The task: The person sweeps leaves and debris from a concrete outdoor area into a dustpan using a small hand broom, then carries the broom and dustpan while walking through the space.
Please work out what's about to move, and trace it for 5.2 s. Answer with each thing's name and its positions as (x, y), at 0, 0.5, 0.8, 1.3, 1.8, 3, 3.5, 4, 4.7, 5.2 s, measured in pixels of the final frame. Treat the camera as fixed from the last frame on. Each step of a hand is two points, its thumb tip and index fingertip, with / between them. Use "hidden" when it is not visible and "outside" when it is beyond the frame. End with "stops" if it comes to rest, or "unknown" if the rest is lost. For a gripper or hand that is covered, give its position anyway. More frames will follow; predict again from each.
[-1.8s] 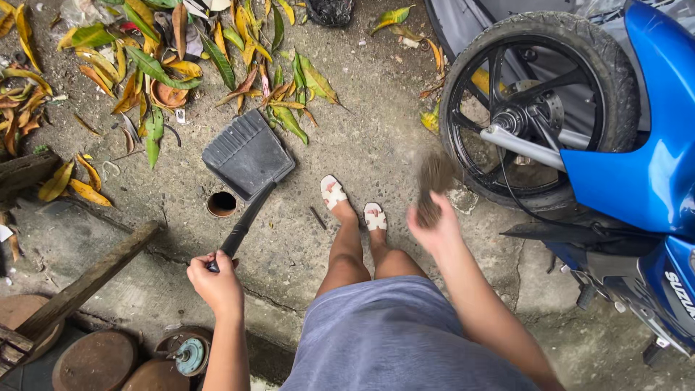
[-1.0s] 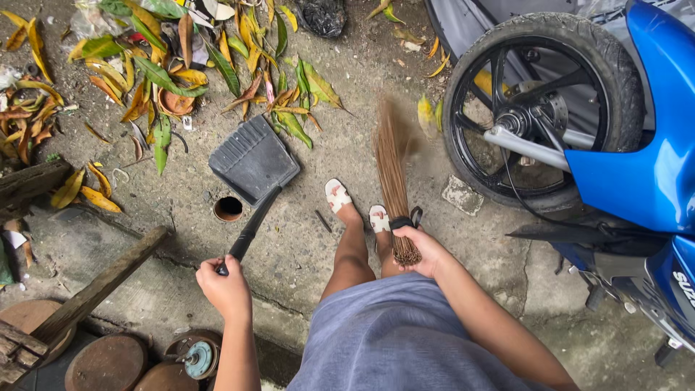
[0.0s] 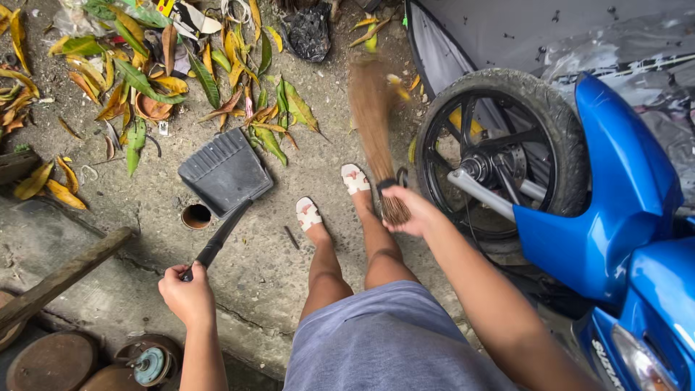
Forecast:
brown stick hand broom: (377, 147) (387, 89) (324, 131) (288, 129) (317, 182) (118, 102) (180, 104) outside (100, 4) (90, 42)
black long-handled dustpan: (228, 178) (227, 173) (222, 175) (208, 180) (168, 192) (16, 257) (9, 261) (97, 245) (177, 286) (185, 279)
pile of leaves and litter: (187, 72) (187, 72) (178, 76) (167, 80) (116, 90) (68, 86) (32, 27) stops
left hand: (197, 263)/(188, 272) (209, 255)/(198, 266) (216, 258)/(206, 268) (212, 264)/(199, 269) (186, 278)/(177, 284) (60, 371)/(51, 384) (57, 378)/(57, 390) (142, 348)/(145, 356) (223, 338)/(224, 344) (238, 334)/(241, 340)
right hand: (387, 192)/(388, 199) (383, 131)/(382, 138) (400, 200)/(402, 177) (333, 162)/(328, 174) (331, 183)/(329, 190) (181, 138)/(192, 148) (211, 77)/(231, 84) outside/(171, 10) (142, 7)/(165, 14) (133, 37)/(159, 39)

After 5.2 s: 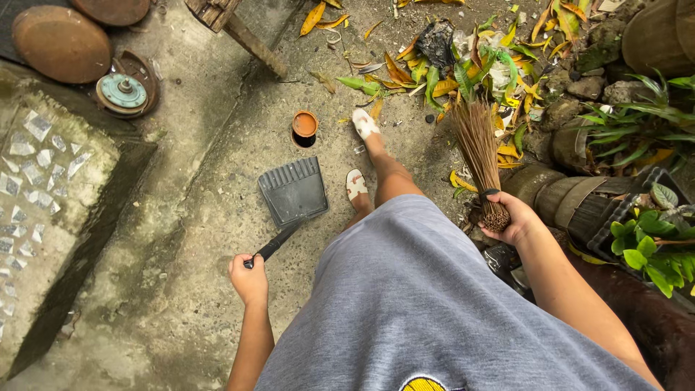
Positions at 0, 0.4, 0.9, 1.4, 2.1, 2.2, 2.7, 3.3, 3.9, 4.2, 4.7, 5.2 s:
brown stick hand broom: (481, 157) (470, 163) (431, 141) (433, 97) (479, 102) (497, 74) (447, 71) (360, 40) (343, 9) (386, 24) (411, 23) (390, 25)
black long-handled dustpan: (294, 195) (289, 202) (286, 193) (297, 191) (302, 164) (308, 164) (315, 151) (335, 77) (347, 45) (347, 39) (351, 44) (357, 50)
pile of leaves and litter: (467, 74) (467, 74) (467, 74) (476, 60) (504, 63) (514, 62) (499, 59) stops
left hand: (258, 256)/(251, 259) (256, 262)/(250, 266) (256, 266)/(250, 270) (250, 283)/(244, 285) (255, 292)/(248, 299) (256, 295)/(248, 300) (247, 259)/(243, 267) (295, 166)/(287, 166) (323, 134)/(315, 134) (322, 128)/(314, 129) (319, 133)/(311, 132) (322, 139)/(315, 138)
right hand: (490, 196)/(485, 201) (475, 189)/(473, 194) (440, 181)/(433, 191) (475, 114)/(469, 126) (506, 140)/(502, 146) (508, 138)/(502, 141) (473, 102)/(465, 114) (393, 70)/(388, 84) (368, 46)/(367, 64) (398, 66)/(393, 79) (417, 75)/(411, 83) (401, 67)/(398, 78)

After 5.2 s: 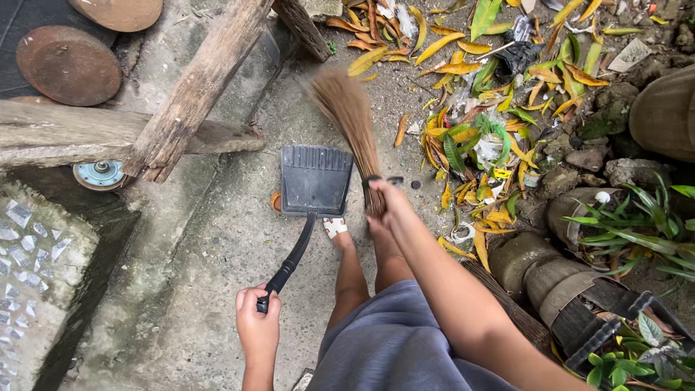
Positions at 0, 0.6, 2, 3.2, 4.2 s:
brown stick hand broom: (358, 136) (470, 72) (473, 271) (486, 162) (459, 299)
black long-handled dustpan: (316, 185) (332, 186) (421, 130) (414, 113) (412, 112)
pile of leaves and litter: (491, 125) (497, 115) (523, 171) (552, 139) (573, 102)
left hand: (274, 294)/(266, 295) (278, 288)/(269, 289) (329, 142)/(319, 134) (322, 120)/(318, 111) (315, 110)/(308, 105)
right hand: (369, 182)/(369, 188) (483, 122)/(482, 127) (460, 279)/(446, 278) (443, 250)/(434, 248) (440, 305)/(425, 302)

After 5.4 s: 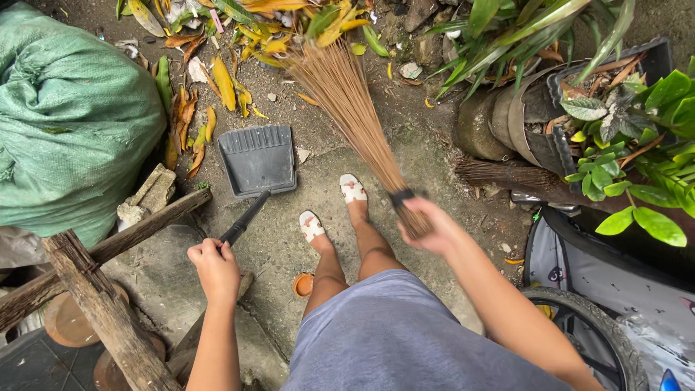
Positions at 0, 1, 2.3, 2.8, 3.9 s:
brown stick hand broom: (364, 130) (414, 141) (316, 95) (194, 141) (169, 123)
black long-handled dustpan: (258, 164) (259, 163) (179, 161) (168, 186) (183, 199)
pile of leaves and litter: (288, 24) (283, 32) outside outside (157, 6)
left hand: (226, 243)/(219, 245) (235, 240)/(226, 239) (169, 258)/(160, 258) (177, 294)/(169, 295) (215, 298)/(211, 298)
right hand: (410, 204)/(409, 204) (410, 155)/(404, 164) (358, 179)/(363, 183) (247, 211)/(251, 224) (211, 122)/(225, 127)

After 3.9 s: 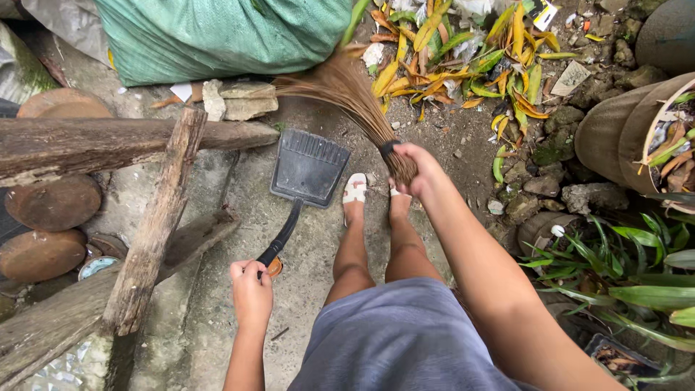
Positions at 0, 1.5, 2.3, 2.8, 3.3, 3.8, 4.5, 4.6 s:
brown stick hand broom: (358, 111) (460, 134) (542, 223) (530, 159) (542, 169) (514, 184) (553, 193) (548, 184)
black long-handled dustpan: (308, 172) (306, 188) (338, 153) (368, 127) (390, 107) (384, 117) (367, 124) (358, 125)
pile of leaves and litter: (456, 52) (515, 47) (509, 29) (536, 30) (522, 26) (460, 12) stops
left hand: (264, 273)/(262, 270) (262, 292)/(259, 290) (290, 251)/(287, 248) (340, 187)/(336, 181) (370, 165)/(368, 159) (359, 171)/(357, 160) (309, 160)/(302, 148) (305, 159)/(301, 147)
right hand: (392, 148)/(389, 155) (490, 205)/(485, 208) (588, 302)/(569, 306) (542, 249)/(524, 250) (545, 245)/(531, 245) (518, 247)/(498, 254) (526, 239)/(524, 239) (525, 216)/(512, 223)

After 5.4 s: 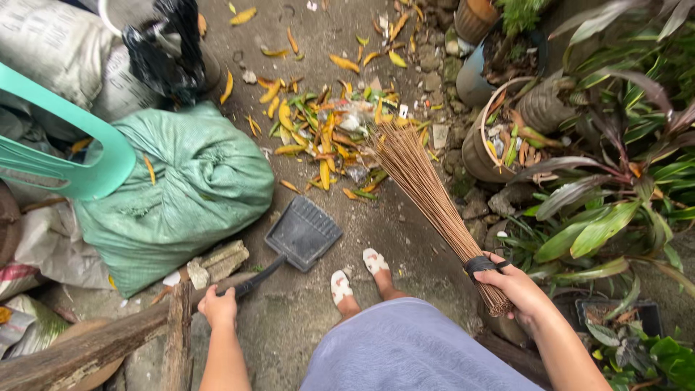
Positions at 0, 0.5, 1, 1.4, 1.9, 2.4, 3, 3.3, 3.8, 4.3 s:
brown stick hand broom: (434, 206) (403, 165) (399, 96) (395, 8) outside outside outside outside outside outside
left hand: (232, 285)/(213, 282) (223, 290)/(202, 291) (244, 260)/(226, 271) (279, 198)/(259, 202) (272, 75)/(264, 76) outside outside outside outside outside
right hand: (480, 275)/(482, 256) (450, 228)/(453, 208) (451, 145)/(451, 130) (451, 47)/(442, 47) outside outside outside outside outside outside

